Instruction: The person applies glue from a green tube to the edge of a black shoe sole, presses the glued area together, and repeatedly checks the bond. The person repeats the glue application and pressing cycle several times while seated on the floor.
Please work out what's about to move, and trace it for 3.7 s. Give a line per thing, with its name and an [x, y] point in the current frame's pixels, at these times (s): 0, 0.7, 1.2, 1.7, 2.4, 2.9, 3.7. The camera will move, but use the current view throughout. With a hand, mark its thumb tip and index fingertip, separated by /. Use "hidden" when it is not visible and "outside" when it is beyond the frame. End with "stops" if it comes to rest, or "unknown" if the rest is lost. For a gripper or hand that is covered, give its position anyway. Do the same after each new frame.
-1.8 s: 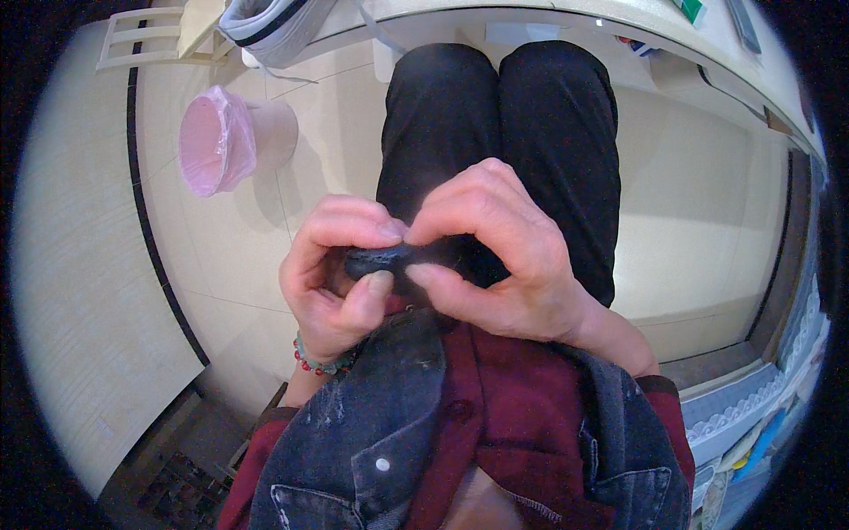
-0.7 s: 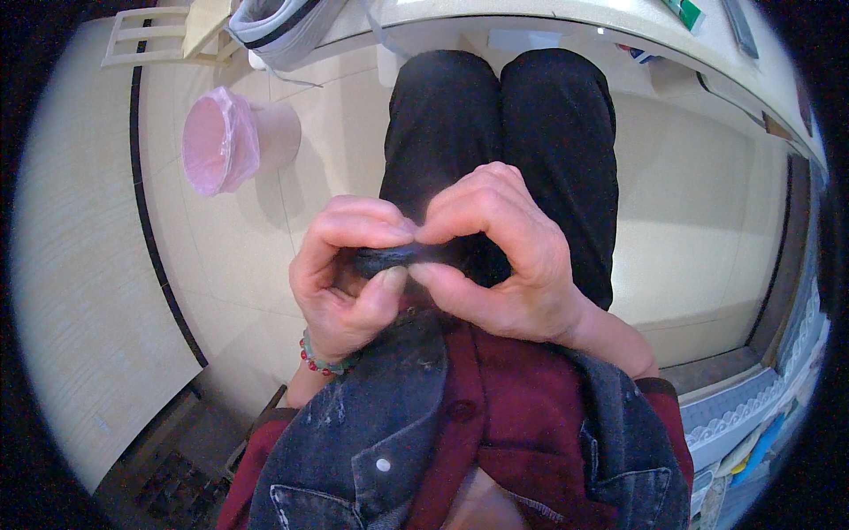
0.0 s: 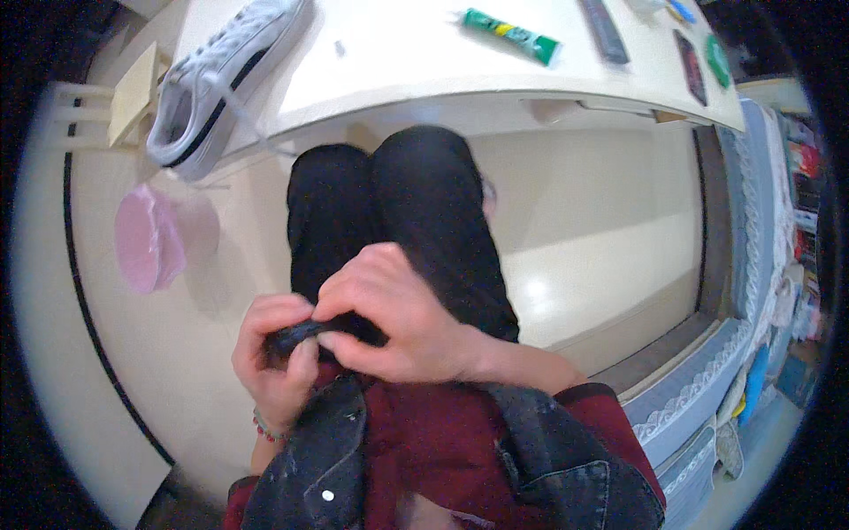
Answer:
black shoe: [325, 330] [335, 328] [338, 327] [335, 339] [340, 340] stops
green glue tube: [508, 34] [508, 30] [454, 202] [383, 305] [354, 304] [384, 300] [383, 302]
right hand: [334, 340]/[333, 316] [504, 46]/[501, 18] [480, 220]/[464, 172] [439, 315]/[420, 274] [429, 307]/[395, 272] [453, 309]/[426, 268] [450, 305]/[420, 266]

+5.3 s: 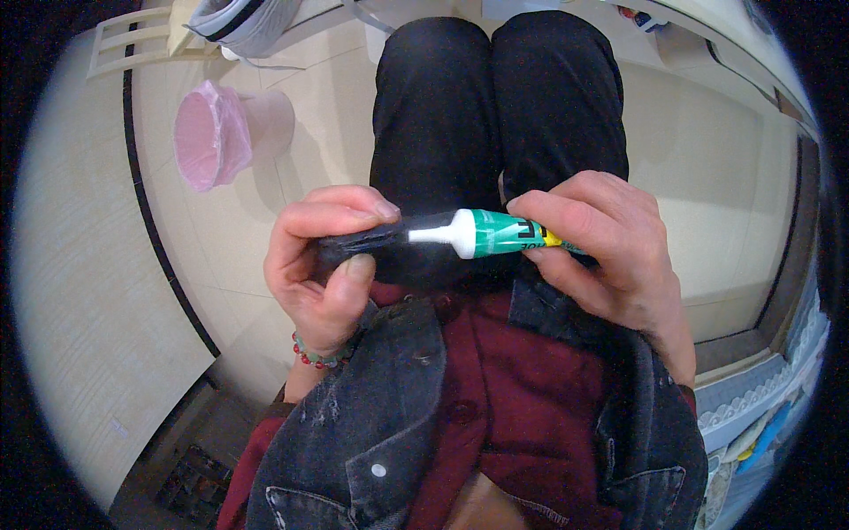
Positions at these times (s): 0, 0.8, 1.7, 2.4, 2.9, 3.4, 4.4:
black shoe: [414, 254] [411, 253] [416, 265] [417, 263] [418, 261] [413, 267] [396, 264]
green glue tube: [517, 235] [529, 225] [489, 239] [528, 224] [515, 242] [535, 229] [645, 157]
left hand: [366, 259]/[355, 220] [375, 259]/[361, 220] [402, 254]/[391, 222] unknown
right hand: [541, 256]/[524, 211] [552, 246]/[534, 198] [556, 254]/[526, 194] [582, 248]/[558, 190] [565, 262]/[538, 205] [566, 249]/[545, 197] [640, 172]/[622, 142]

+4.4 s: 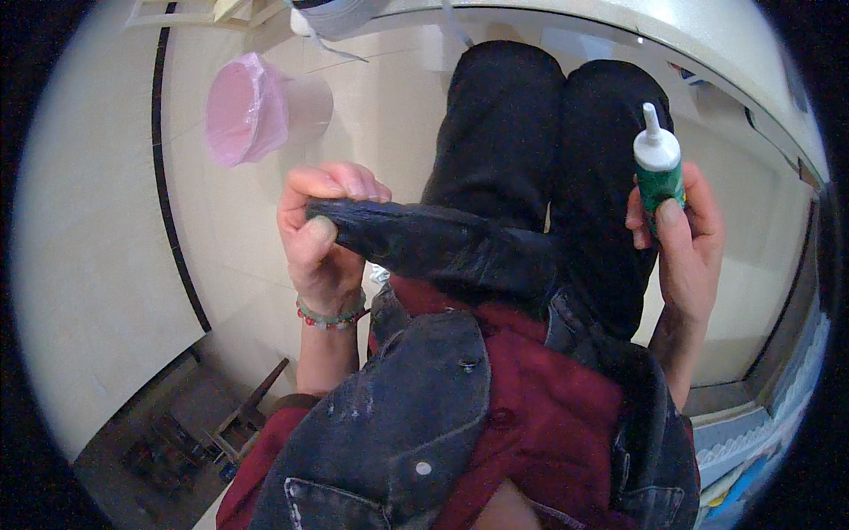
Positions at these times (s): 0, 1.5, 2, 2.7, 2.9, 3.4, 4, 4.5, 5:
black shoe: [435, 246] [397, 265] [420, 230] [381, 232] [379, 229] [385, 242] [385, 245] [397, 261] [443, 319]
green glue tube: [661, 183] [735, 40] [721, 15] stops
left hand: [321, 234]/[330, 195] [291, 237]/[301, 202] [319, 207]/[332, 175] [310, 238]/[319, 198] [309, 236]/[320, 199] [316, 253]/[325, 213] [336, 262]/[336, 215] [379, 285]/[383, 232] [456, 362]/[500, 305]
right hand: [655, 198]/[642, 171] [727, 50]/[731, 43] [681, 79]/[685, 38] [401, 243]/[401, 212] [397, 242]/[397, 213] [404, 258]/[404, 228] [408, 267]/[404, 211] [419, 286]/[433, 225] [461, 325]/[497, 268]

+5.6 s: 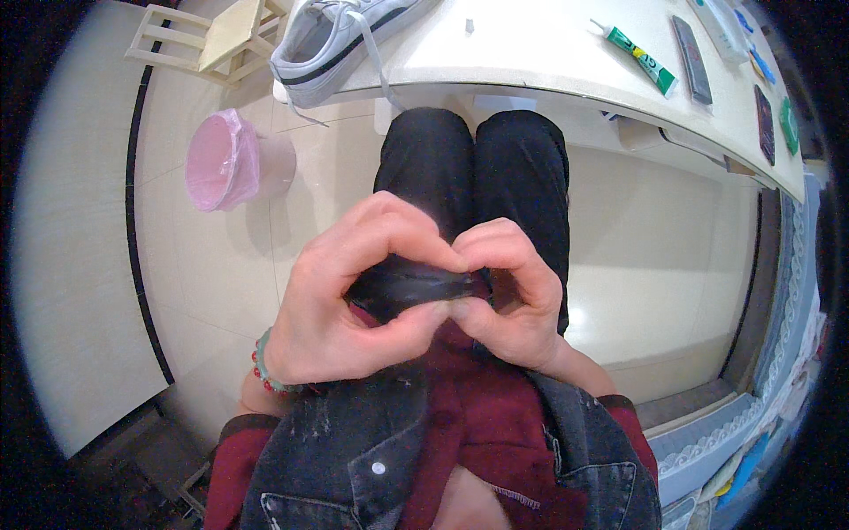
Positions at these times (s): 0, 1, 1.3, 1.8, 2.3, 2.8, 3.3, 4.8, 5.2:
black shoe: [418, 285] [274, 281] [274, 282] [285, 282] [332, 307] [423, 297] [479, 271] [521, 277] [513, 274]
left hand: [427, 307]/[446, 261] [249, 302]/[247, 269] [248, 305]/[245, 272] [261, 309]/[252, 269] [338, 326]/[327, 287] [409, 333]/[448, 274] [435, 319]/[471, 243] [483, 300]/[494, 247] [470, 292]/[483, 245]
right hand: [440, 308]/[453, 263] [285, 290]/[267, 263] [285, 292]/[265, 265] [297, 293]/[276, 266] [368, 318]/[358, 283] [465, 311]/[472, 269] [533, 262]/[543, 240] [580, 232]/[576, 248] [577, 233]/[574, 238]

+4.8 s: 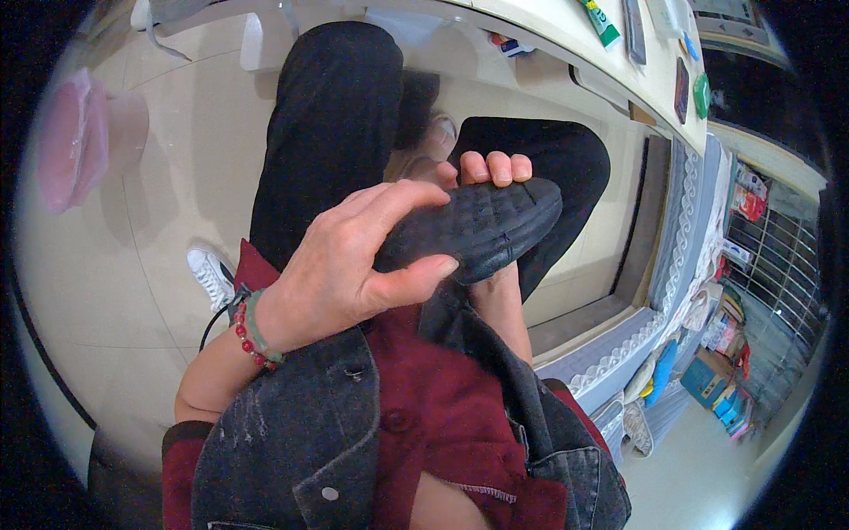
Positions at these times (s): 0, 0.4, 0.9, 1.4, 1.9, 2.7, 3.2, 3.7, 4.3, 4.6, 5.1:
black shoe: [467, 231] [458, 227] [427, 226] [429, 220] [357, 247] [353, 235] [300, 222] [371, 206] [418, 223] [485, 256] [508, 269]
green glue tube: [596, 16] [596, 16] [596, 16] [596, 16] [596, 16] [596, 16] [596, 16] [590, 6] [632, 61] [623, 282] [607, 281]
left hand: [436, 268]/[437, 197] [417, 260]/[419, 196] [372, 262]/[383, 205] [374, 258]/[382, 193] [387, 276]/[401, 193] [377, 263]/[396, 178] [304, 266]/[293, 180] [372, 221]/[398, 161] [441, 227]/[476, 176] [493, 252]/[524, 213] [508, 266]/[536, 233]
right hand: [526, 174]/[519, 192] [526, 176]/[518, 181] [528, 185]/[518, 160] [524, 176]/[507, 158] [410, 244]/[421, 187] [388, 236]/[398, 186] [324, 242]/[344, 154] [600, 37]/[606, 27] [609, 67]/[604, 52] [594, 308]/[602, 262] [602, 300]/[614, 269]

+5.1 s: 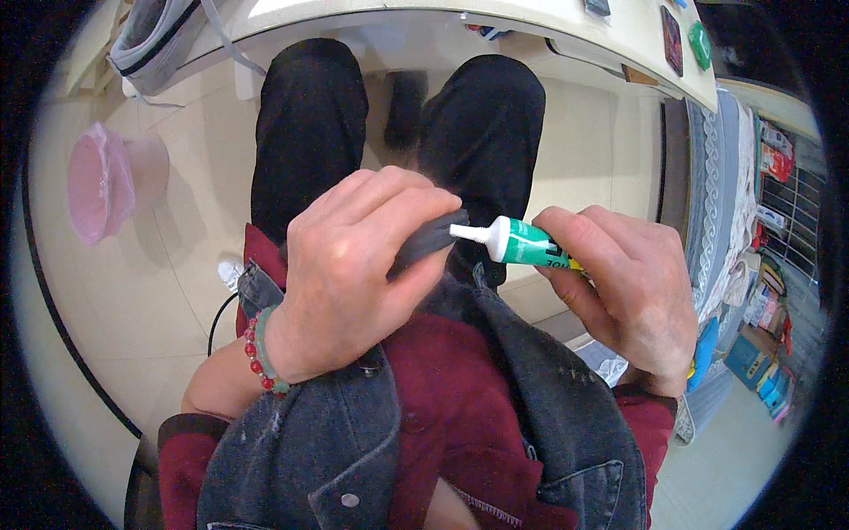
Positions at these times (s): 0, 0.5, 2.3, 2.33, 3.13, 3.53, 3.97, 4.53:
green glue tube: [541, 248] [539, 243] [536, 240] [536, 241] [534, 235] [538, 233] [540, 230] [541, 225]
right hand: [552, 271]/[552, 234] [556, 265]/[555, 230] [559, 264]/[555, 227] [559, 264]/[555, 226] [566, 266]/[555, 218] [566, 264]/[558, 213] [566, 258]/[557, 212] [566, 253]/[557, 210]

